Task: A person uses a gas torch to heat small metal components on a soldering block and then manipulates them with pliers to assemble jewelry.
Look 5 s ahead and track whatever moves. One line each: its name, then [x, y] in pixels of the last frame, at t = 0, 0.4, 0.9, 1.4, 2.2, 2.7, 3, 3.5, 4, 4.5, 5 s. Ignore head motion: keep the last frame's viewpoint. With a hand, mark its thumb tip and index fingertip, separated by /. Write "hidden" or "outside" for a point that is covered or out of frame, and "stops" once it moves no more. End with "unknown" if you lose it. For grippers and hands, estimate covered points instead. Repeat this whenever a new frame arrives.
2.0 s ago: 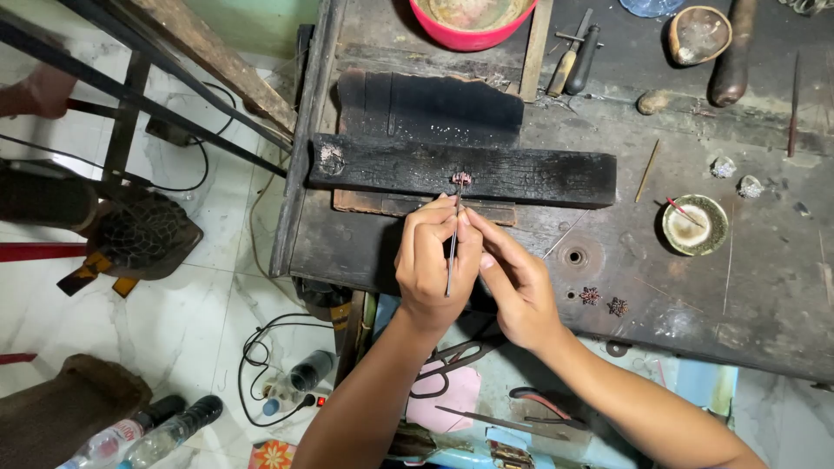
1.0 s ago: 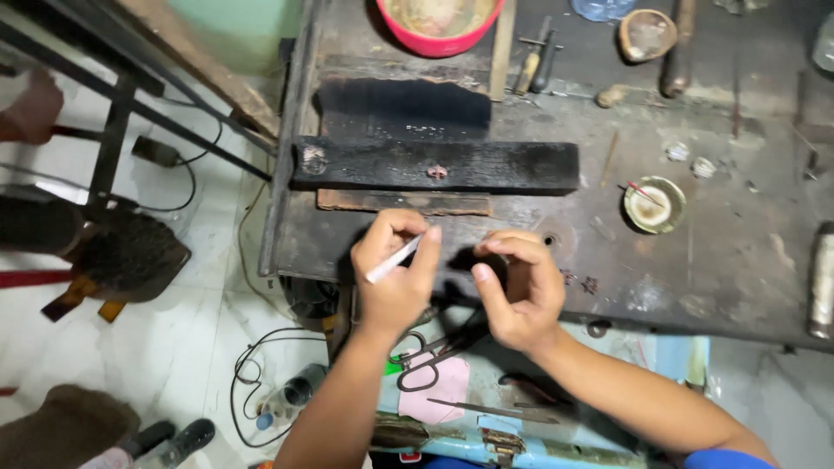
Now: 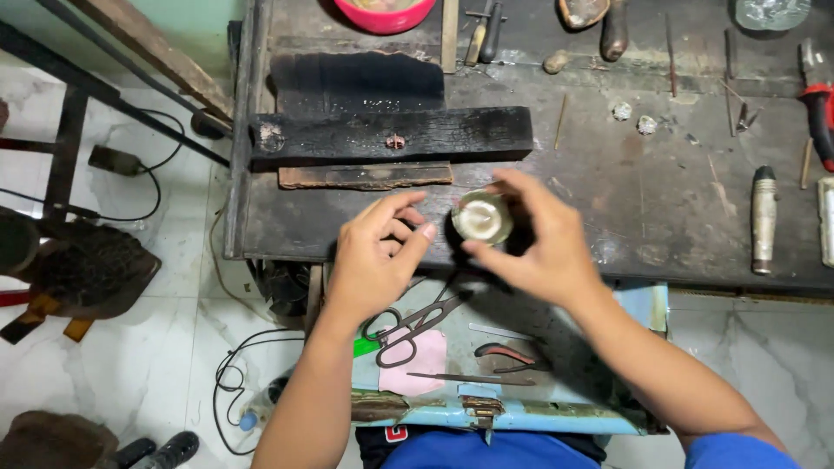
small round flux dish: [481, 218] [408, 223] stops
thin red-handled brush: [471, 190] [388, 216] [395, 217] [395, 221] [399, 219] [401, 221] [400, 221] [370, 158] [367, 147] stops
thin solder wire: [641, 208] [641, 208] hidden hidden [689, 252] [575, 244] [518, 200] [465, 137] [462, 129] stops
left hand: [426, 230]/[422, 197] [376, 223]/[383, 211] [375, 222]/[378, 218] [371, 221]/[381, 219] [374, 218]/[378, 218] [376, 220]/[379, 222] [377, 220]/[380, 222] [340, 159]/[345, 164] [343, 145]/[345, 147] stops
right hand: [471, 246]/[493, 173] [399, 253]/[419, 186] [623, 262]/[637, 210] [700, 273]/[691, 280] [710, 256]/[707, 247] [581, 230]/[594, 223] [516, 193]/[528, 187] [446, 128]/[466, 115] [431, 129]/[446, 121] stops

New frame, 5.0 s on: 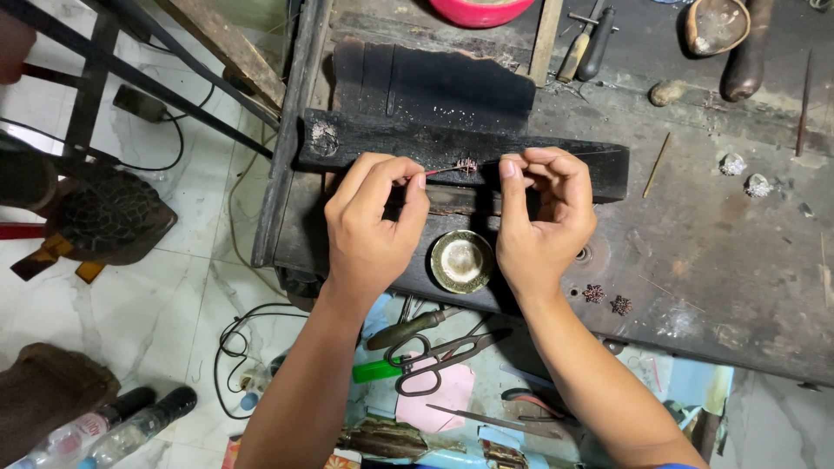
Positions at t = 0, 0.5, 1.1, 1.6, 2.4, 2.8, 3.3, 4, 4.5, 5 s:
small round flux dish: [461, 261] [461, 261] [461, 261] [461, 261] [466, 261] [620, 270] [744, 263] stops
thin red-handled brush: [438, 171] [437, 170] [436, 171] [436, 171] [734, 255] stops
thin solder wire: [541, 158] [541, 157] [540, 158] [540, 158] [743, 268] hidden hidden hidden hidden hidden
light blue drawer: [524, 397] [524, 397] [524, 397] [524, 397] [524, 397] [524, 397] [521, 402] [534, 375] [532, 335] [534, 339]
left hand: [415, 172]/[420, 174] [415, 172]/[420, 174] [417, 172]/[419, 174] [416, 171]/[419, 173] [486, 293]/[466, 231] [644, 312]/[649, 242] [721, 439]/[742, 365] [465, 437]/[448, 425] [203, 149]/[207, 147] [127, 280]/[150, 267]
right hand: [513, 159]/[530, 157] [514, 160]/[531, 157] [514, 160]/[531, 157] [515, 159]/[532, 158] [739, 286]/[800, 257] [794, 345]/outside outside [668, 425]/[667, 440] [675, 382]/[651, 387] [539, 420]/[538, 421]

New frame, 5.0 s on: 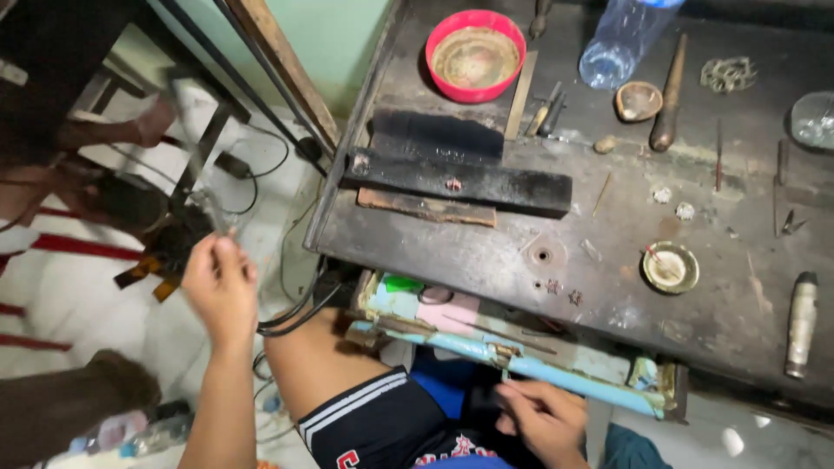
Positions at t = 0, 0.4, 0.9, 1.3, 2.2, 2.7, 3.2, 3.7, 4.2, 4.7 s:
gas torch with bent neck: [205, 195] [297, 286] [468, 271] [485, 304] [494, 309] [480, 316] [453, 303] [400, 293] [402, 290] [398, 283]
green lighter: [403, 284] [403, 284] [410, 289] [417, 294] [447, 260] [466, 264] [395, 311] [396, 296] stops
left hand: [229, 237]/[242, 234] [342, 350]/[347, 347] [409, 311]/[421, 305] [405, 307]/[409, 307] [450, 222]/[463, 264] [464, 230]/[479, 267] [420, 316]/[420, 303] [395, 336]/[386, 316] [399, 335]/[390, 314] [391, 327]/[388, 314]
right hand: [500, 384]/[500, 385] [367, 400]/[372, 382] [451, 327]/[428, 334] [475, 352]/[464, 343] [475, 375]/[505, 323] [464, 378]/[494, 326] [438, 368]/[458, 315] [465, 369]/[459, 341] [586, 310]/[584, 304] [502, 363]/[499, 341]

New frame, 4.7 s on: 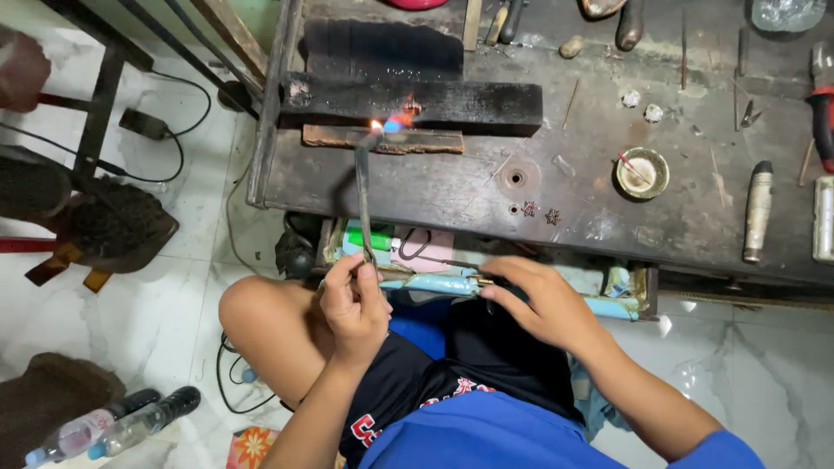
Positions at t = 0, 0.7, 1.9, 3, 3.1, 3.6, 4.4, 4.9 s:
metal tweezers: hidden hidden [500, 265] [540, 259] [568, 216] [561, 195] [503, 132] [498, 120]
light blue drawer: [485, 267] [485, 285] [488, 253] stops
gas torch with bent neck: [365, 224] [378, 231] [369, 225] [383, 224] [382, 218] [383, 226] [383, 220] [378, 225]
left hand: [365, 272]/[360, 259] [370, 275]/[366, 261] [368, 272]/[365, 260] [382, 266]/[379, 255] [381, 266]/[377, 255] [381, 269]/[380, 259] stops
right hand: [487, 289]/[481, 268] [490, 279]/[490, 269] [516, 280]/[502, 262] [536, 255]/[520, 239] [558, 223]/[546, 206] [557, 205]/[562, 185] [506, 136]/[516, 132] [506, 141]/[514, 148]

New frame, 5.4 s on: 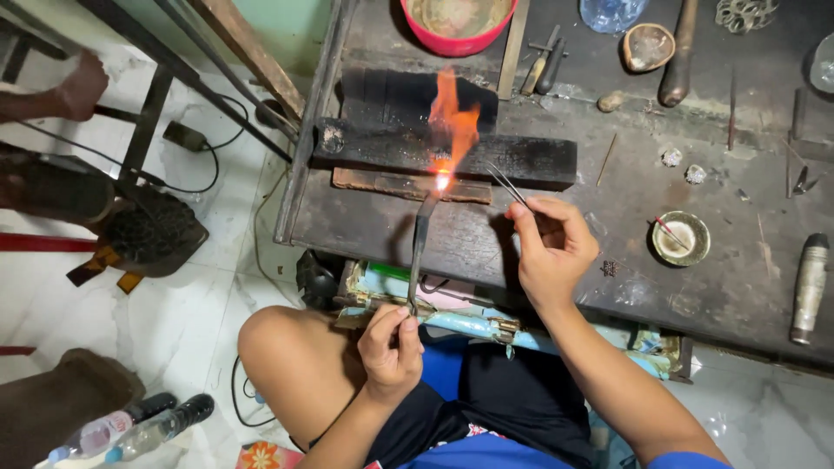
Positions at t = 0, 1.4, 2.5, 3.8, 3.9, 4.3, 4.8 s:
metal tweezers: [511, 190] [532, 186] [531, 190] [532, 192] [523, 195] [495, 199] [492, 194]
gas torch with bent neck: [414, 276] [416, 271] [382, 262] [436, 268] [418, 269] [387, 269] [382, 273]
left hand: [407, 321]/[406, 314] [404, 322]/[402, 315] [379, 314]/[374, 299] [427, 319]/[425, 307] [410, 320]/[406, 309] [384, 319]/[381, 307] [381, 321]/[375, 311]
right hand: [517, 204]/[528, 203] [539, 204]/[548, 202] [542, 205]/[550, 203] [543, 207]/[549, 208] [534, 208]/[541, 210] [504, 209]/[511, 210] [499, 206]/[505, 206]

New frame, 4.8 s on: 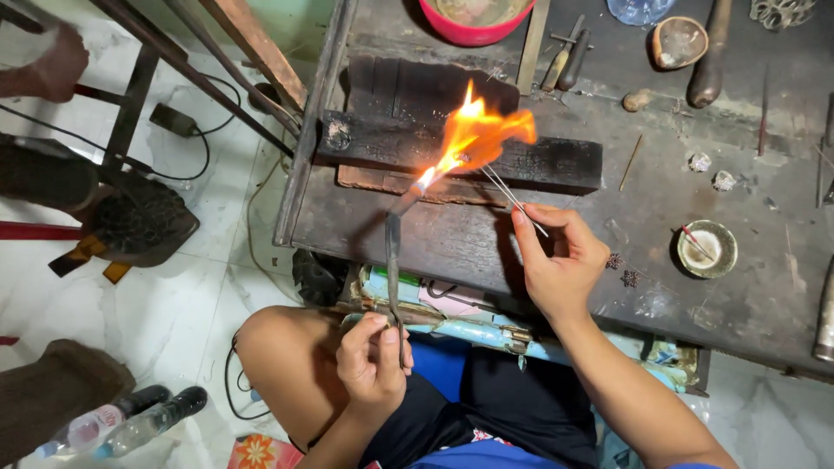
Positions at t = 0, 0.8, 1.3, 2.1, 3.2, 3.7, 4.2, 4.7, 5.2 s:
gas torch with bent neck: [392, 281] [441, 285] [407, 283] [423, 292] [397, 273] [395, 274] [401, 269] stops
left hand: [390, 333]/[384, 323] [430, 345]/[423, 338] [400, 334]/[393, 324] [417, 343]/[409, 334] [394, 328]/[391, 316] [394, 332]/[386, 320] [396, 328]/[393, 316] [395, 329]/[394, 317] [399, 325]/[399, 311]

